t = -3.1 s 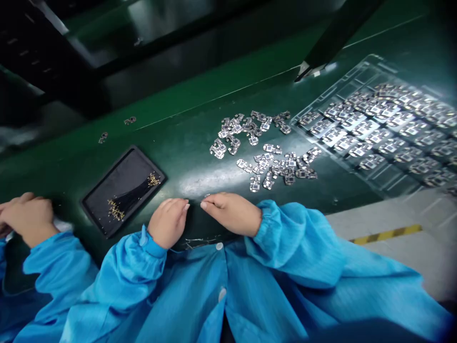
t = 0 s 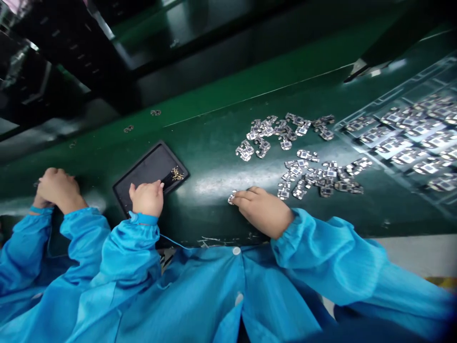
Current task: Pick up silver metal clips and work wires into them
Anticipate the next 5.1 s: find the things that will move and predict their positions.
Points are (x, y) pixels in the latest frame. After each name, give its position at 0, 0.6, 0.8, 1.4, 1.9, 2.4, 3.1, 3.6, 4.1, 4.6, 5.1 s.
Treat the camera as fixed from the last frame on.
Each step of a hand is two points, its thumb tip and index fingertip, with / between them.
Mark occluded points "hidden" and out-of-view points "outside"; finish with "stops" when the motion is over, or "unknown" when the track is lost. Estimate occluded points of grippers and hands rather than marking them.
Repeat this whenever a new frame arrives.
silver metal clip: (233, 197) (236, 194) (237, 192) (237, 191) (238, 190) (237, 190) (237, 189) (237, 189) (238, 189) (243, 185) (220, 145)
cream pointed stick tool: hidden hidden hidden (256, 196) (250, 190) (248, 189) (247, 189) (248, 187) (249, 188) (245, 183) (268, 153)
left hand: (160, 184)/(160, 182) (189, 197)/(191, 194) (212, 206)/(214, 198) (228, 195)/(227, 195) (228, 195)/(226, 195) (227, 195)/(227, 195) (227, 195)/(227, 194) (227, 197)/(227, 196) (228, 196)/(226, 196) (225, 197)/(226, 196) (206, 161)/(204, 155)
right hand: (238, 204)/(228, 201) (222, 193)/(216, 200) (233, 203)/(226, 210) (266, 179)/(259, 174) (260, 187)/(260, 178) (258, 186)/(257, 177) (259, 183)/(256, 176) (263, 178)/(258, 172) (259, 184)/(256, 175) (245, 183)/(238, 180) (259, 149)/(253, 149)

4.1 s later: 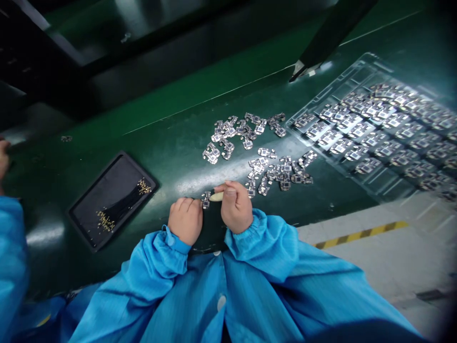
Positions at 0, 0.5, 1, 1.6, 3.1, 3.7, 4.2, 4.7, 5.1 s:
silver metal clip: (206, 200) (207, 198) (177, 160) (72, 152) stops
silver metal clip: (213, 152) (213, 152) (213, 152) (212, 153) (205, 211) (181, 177) (156, 142) (115, 127) (115, 127)
silver metal clip: (227, 150) (227, 150) (227, 150) (227, 150) (227, 150) (227, 150) (227, 150) (227, 150) (219, 171)
cream pointed stick tool: (217, 196) (213, 192) (231, 159) hidden (219, 207) (226, 187) (231, 172) hidden hidden
left hand: (201, 205)/(200, 204) (199, 206)/(200, 204) (172, 173)/(171, 165) (134, 197)/(137, 198) (197, 215)/(199, 211) (196, 217)/(198, 212) (153, 168)/(150, 158) (132, 199)/(133, 199) (131, 198)/(134, 197)
right hand: (226, 192)/(223, 182) (213, 192)/(207, 189) (221, 156)/(217, 155) (213, 167)/(207, 164) (228, 201)/(225, 191) (197, 213)/(194, 212) (222, 169)/(218, 163) (226, 156)/(226, 154) (220, 146)/(220, 148)

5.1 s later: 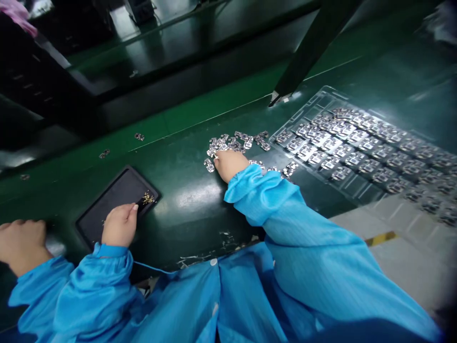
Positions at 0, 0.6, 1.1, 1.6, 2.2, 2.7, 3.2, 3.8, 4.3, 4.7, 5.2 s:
silver metal clip: (215, 181) (205, 211) (206, 220) (207, 220) (206, 219) (187, 192) (168, 163) (141, 145) stops
silver metal clip: (209, 166) (209, 166) (209, 166) (209, 166) (209, 166) (209, 166) (209, 166) (207, 181) (208, 196) (208, 210) (208, 213)
cream pointed stick tool: hidden hidden hidden (222, 218) (216, 217) (220, 201) (224, 186) hidden hidden hidden (234, 245)
left hand: (136, 207)/(138, 207) (170, 214)/(173, 212) (195, 229)/(197, 224) (200, 225)/(202, 222) (200, 224)/(202, 221) (198, 227)/(201, 221) (157, 185)/(153, 176) (134, 209)/(134, 209) (136, 214)/(140, 212) (174, 223)/(176, 218) (204, 229)/(207, 226)
right hand: (216, 159)/(216, 161) (205, 212)/(208, 216) (203, 224)/(208, 236) (227, 202)/(223, 197) (221, 213)/(220, 204) (201, 220)/(196, 220) (216, 184)/(213, 179) (203, 189)/(205, 190) (198, 215)/(196, 211) (195, 218)/(189, 217) (209, 217)/(211, 226)

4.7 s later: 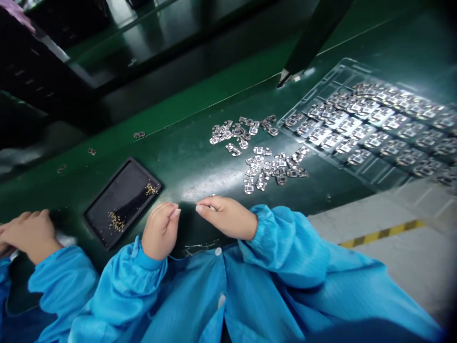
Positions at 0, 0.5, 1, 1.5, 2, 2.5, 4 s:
silver metal clip: (211, 199) (211, 203) (212, 203) (212, 204) (182, 164) (136, 113) (136, 113)
silver metal clip: (233, 150) (233, 150) (233, 150) (233, 150) (233, 150) hidden (208, 204)
cream pointed stick tool: hidden (238, 234) (223, 198) (231, 177) (237, 158) hidden hidden
left hand: (176, 213)/(179, 208) (208, 219)/(210, 216) (207, 207)/(207, 206) (206, 207)/(207, 206) (177, 174)/(177, 171) (140, 199)/(141, 199) (205, 217)/(204, 204)
right hand: (197, 207)/(192, 207) (212, 206)/(215, 215) (233, 194)/(228, 184) (214, 197)/(209, 196) (229, 154)/(225, 152) (232, 151)/(228, 148) (214, 217)/(219, 229)

